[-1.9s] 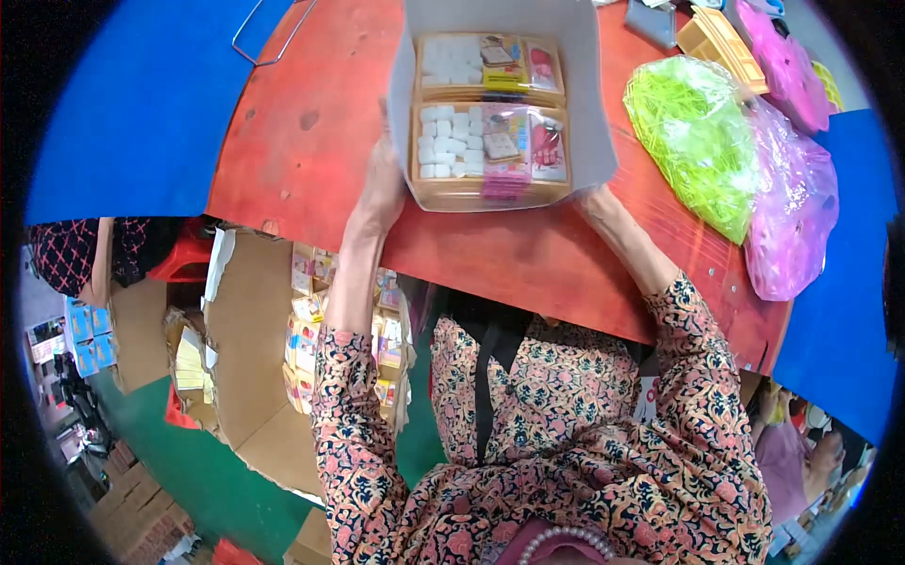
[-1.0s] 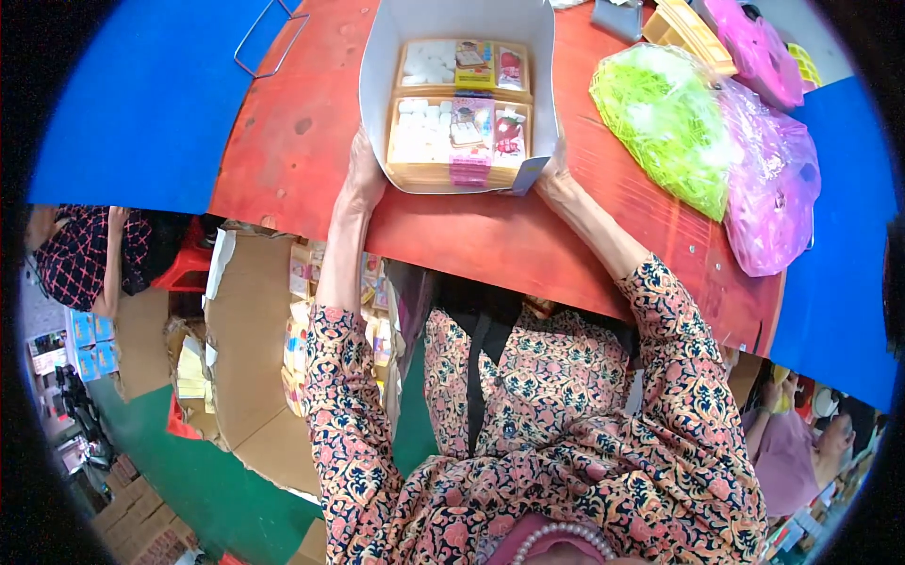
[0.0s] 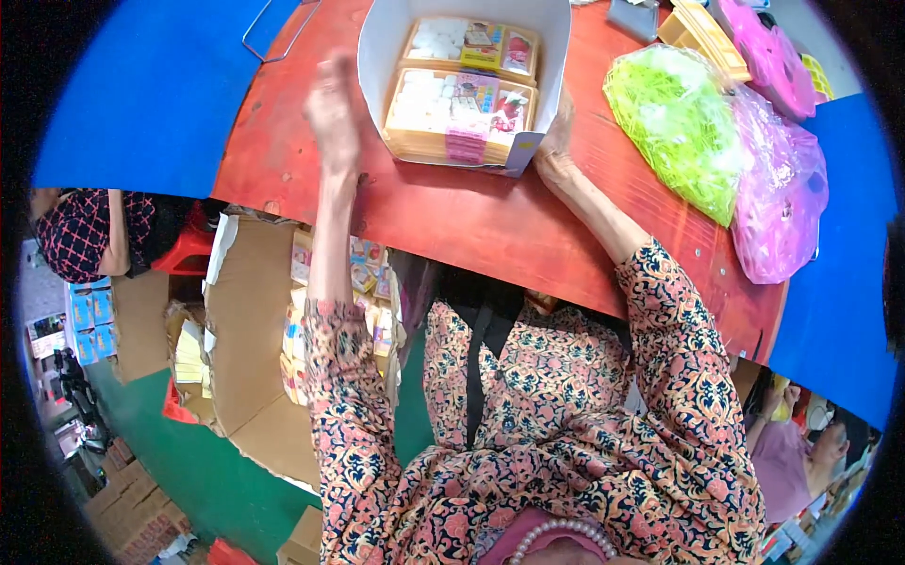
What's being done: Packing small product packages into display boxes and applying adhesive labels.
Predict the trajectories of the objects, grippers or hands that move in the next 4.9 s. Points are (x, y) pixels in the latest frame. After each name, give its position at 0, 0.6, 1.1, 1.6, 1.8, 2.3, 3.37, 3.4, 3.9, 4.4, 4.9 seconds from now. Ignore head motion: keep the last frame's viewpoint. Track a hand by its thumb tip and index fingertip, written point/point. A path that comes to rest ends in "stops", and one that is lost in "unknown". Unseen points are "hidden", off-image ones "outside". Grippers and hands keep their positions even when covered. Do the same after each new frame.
open blue display box filled with candy packs: (465, 85) (450, 89) (457, 89) (458, 72) (450, 69) (462, 129) stops
cream candy pack with yellow label: hidden hidden hidden hidden hidden hidden hidden hidden (365, 319) (341, 315) (369, 341)
left hand: (332, 69)/(348, 58) (509, 102)/(489, 45) (505, 101)/(481, 49) (503, 87)/(483, 43) (486, 85)/(487, 53) (479, 136)/(478, 90) (374, 336)/(349, 343) (373, 335)/(349, 342) (380, 329)/(367, 324) (357, 337)/(351, 325) (355, 354)/(341, 342)
right hand: (554, 75)/(534, 63) (545, 79)/(530, 70) (546, 81)/(528, 71) (561, 91)/(541, 82) (574, 103)/(552, 93) (605, 166)/(571, 141) (397, 358)/(391, 355) (400, 359)/(394, 354) (401, 365)/(394, 360) (399, 365)/(390, 358) (371, 329)/(349, 307)

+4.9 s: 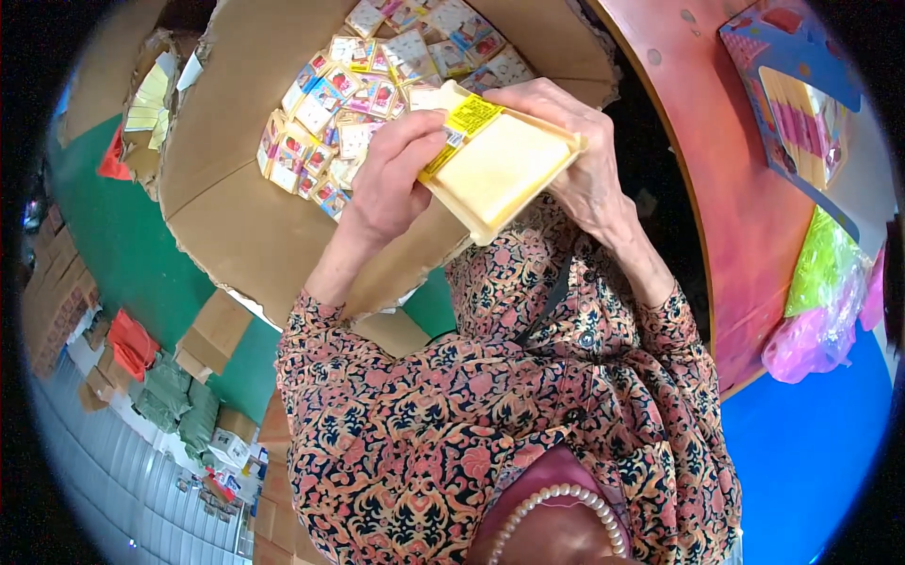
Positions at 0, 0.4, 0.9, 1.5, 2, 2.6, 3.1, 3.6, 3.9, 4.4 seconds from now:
cream candy pack with yellow label: (488, 153) (497, 165) (537, 156) (533, 106) (532, 98) (525, 96) (517, 104) (505, 101) (495, 102) (491, 123)
left hand: (439, 155)/(446, 133) (464, 170)/(466, 153) (502, 165)/(523, 155) (479, 75)/(527, 75) (463, 82)/(517, 68) (443, 91)/(494, 66) (457, 118)/(484, 77) (482, 103)/(471, 66) (464, 95)/(460, 67) (430, 105)/(460, 100)
right hand: (503, 140)/(494, 94) (539, 139)/(526, 101) (587, 146)/(576, 110) (574, 131)/(570, 97) (550, 141)/(575, 98) (547, 139)/(574, 114) (539, 122)/(556, 115) (543, 107)/(570, 103) (543, 118)/(566, 102) (532, 154)/(509, 125)

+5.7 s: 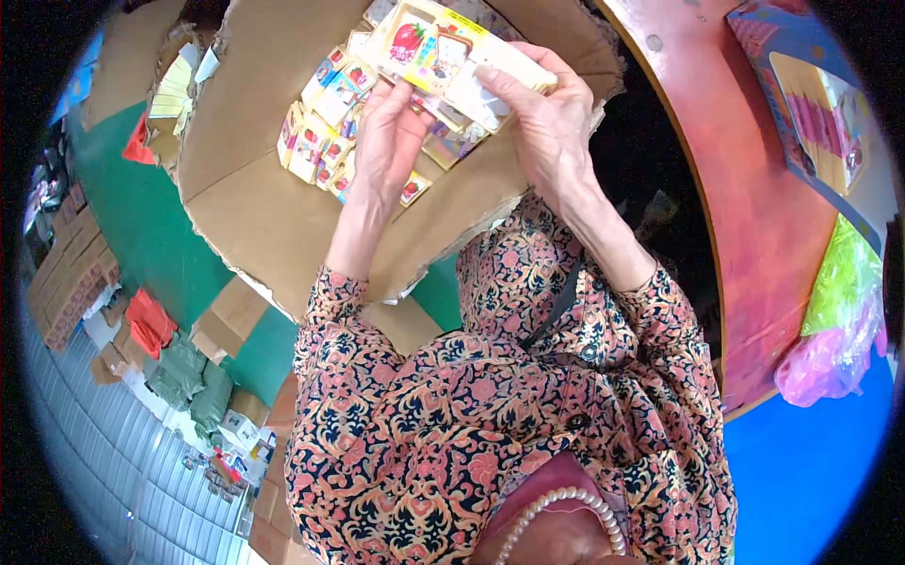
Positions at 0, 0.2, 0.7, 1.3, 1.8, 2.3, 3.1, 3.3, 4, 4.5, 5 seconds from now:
cream candy pack with yellow label: (455, 59) (453, 59) (427, 67) (452, 157) (422, 94) (497, 45) (477, 56) (470, 57) (496, 210) (501, 216) (488, 214)
cream candy pack with pink label: (431, 102) (441, 111) (410, 85) (427, 143) (425, 100) (500, 51) (480, 61) (472, 61) hidden hidden hidden
cream candy pack with yellow label: hidden hidden hidden hidden hidden (419, 49) (424, 43) (443, 64) (478, 196) (488, 205) (474, 205)
left hand: (406, 78)/(413, 54) (392, 77)/(410, 52) (395, 78)/(399, 55) (406, 109)/(432, 102) (413, 100)/(416, 74) (421, 72)/(407, 79) (430, 59)/(435, 40) (433, 56)/(437, 34) (448, 156)/(446, 118) (465, 162)/(499, 147) (460, 173)/(488, 134)
right hand: (484, 71)/(500, 49) (480, 73)/(497, 54) (478, 89)/(489, 63) (460, 130)/(438, 107) (437, 93)/(448, 69) (510, 50)/(525, 40) (482, 51)/(482, 40) (481, 50)/(484, 37) (538, 214)/(533, 195) (538, 216)/(544, 215) (527, 216)/(526, 209)

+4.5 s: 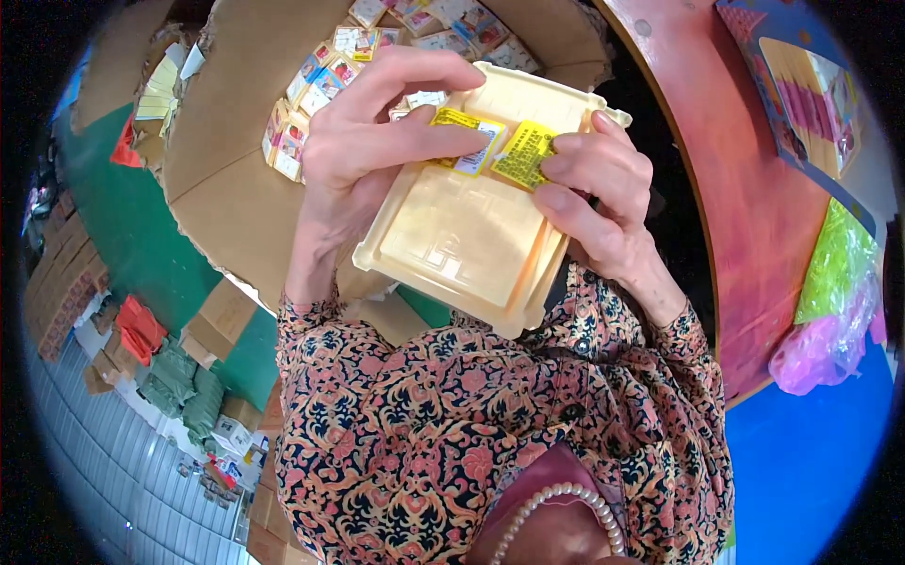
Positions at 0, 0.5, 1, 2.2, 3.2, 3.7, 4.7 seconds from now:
cream candy pack with yellow label: (491, 202) (476, 200) (488, 190) (681, 156) (721, 166) (768, 268) (773, 247)
cream candy pack with pink label: hidden hidden hidden hidden (660, 168) (744, 248) (799, 165)
cream candy pack with yellow label: (477, 191) (462, 190) (471, 179) (682, 133) (738, 152) (776, 265) (777, 247)
left hand: (453, 146)/(488, 129) (448, 157)/(476, 116) (382, 67)/(415, 35) (450, 49)/(506, 46) (747, 127)/(741, 80) (822, 255)/(852, 243) (743, 249)/(782, 231)
right hand: (529, 203)/(536, 199) (518, 203)/(516, 193) (520, 195)/(515, 201) (662, 184)/(752, 164) (771, 182)/(776, 153) (789, 294)/(782, 266) (769, 267)/(785, 267)

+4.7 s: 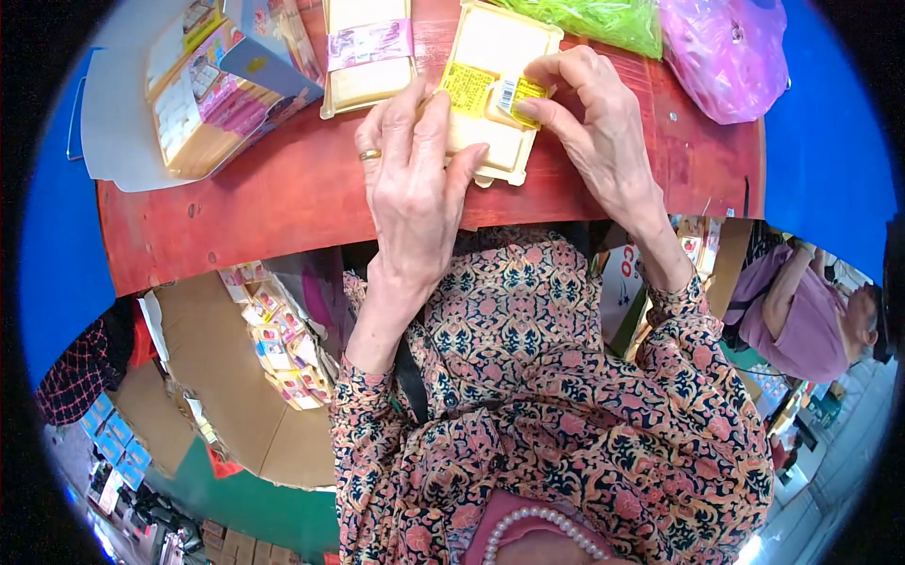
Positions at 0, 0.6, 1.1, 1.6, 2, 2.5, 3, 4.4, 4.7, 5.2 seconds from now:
cream candy pack with yellow label: (489, 99) (499, 102) (509, 107) (509, 112) (510, 111) (499, 113) (492, 112) (500, 109) (494, 121) (493, 119)
cream candy pack with yellow label: (492, 92) (502, 96) (511, 101) (511, 105) (512, 104) (501, 107) (494, 106) (503, 102) (502, 119) (497, 109)
left hand: (475, 152)/(447, 94) (480, 142)/(471, 88) (482, 141)/(477, 88) (486, 144)/(484, 93) (496, 149)/(494, 95) (504, 137)/(488, 106) (484, 113)/(471, 113) (439, 131)/(455, 97) (436, 162)/(427, 122) (442, 156)/(421, 115)
right hand: (530, 105)/(541, 73) (522, 106)/(535, 91) (537, 107)/(548, 98) (552, 109)/(540, 79) (524, 86)/(521, 76) (520, 96)/(514, 86) (505, 90)/(509, 65) (527, 141)/(497, 113) (524, 197)/(500, 144) (526, 167)/(489, 122)

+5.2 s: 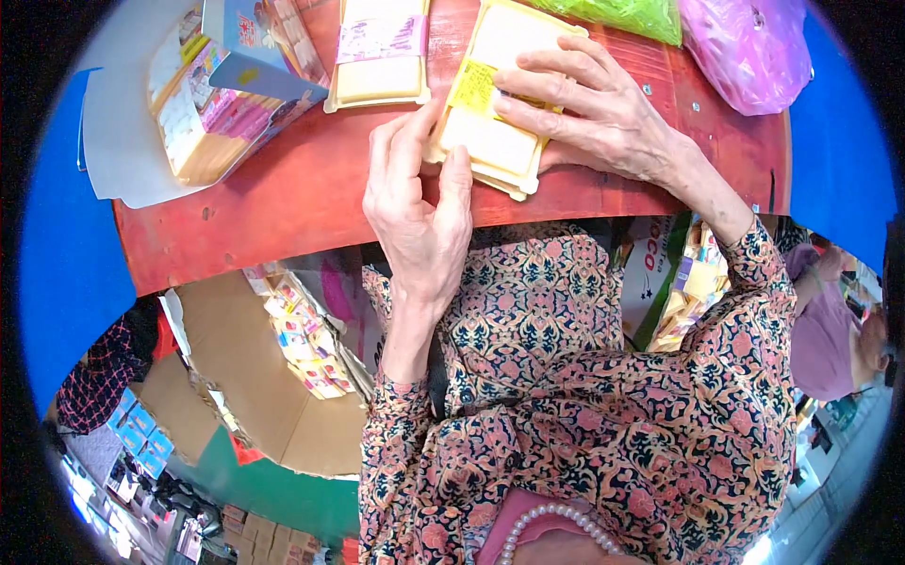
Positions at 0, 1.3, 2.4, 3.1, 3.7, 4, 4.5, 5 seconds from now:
cream candy pack with yellow label: (506, 106) (509, 60) (609, 61) (570, 85) (491, 133) (484, 111) (464, 108) (463, 69)
cream candy pack with pink label: (382, 40) (382, 40) (453, 72) (463, 95) (480, 113) (472, 83) (454, 86) (450, 51)
cream candy pack with yellow label: (511, 96) (502, 73) (617, 55) (582, 80) (497, 151) (495, 126) (476, 123) (474, 89)
left hand: (454, 147)/(430, 105) (391, 127)/(404, 102) (427, 85)/(422, 39) (395, 104)/(457, 76) (371, 37)/(471, 96) (337, 99)/(405, 38) (492, 128)/(414, 54) (471, 112)/(362, 32)
right hand: (544, 155)/(503, 110) (544, 120)/(525, 21) (632, 62)/(607, 42) (607, 95)/(573, 51) (531, 141)/(438, 95) (534, 87)/(472, 47) (514, 87)/(441, 46) (511, 126)/outside

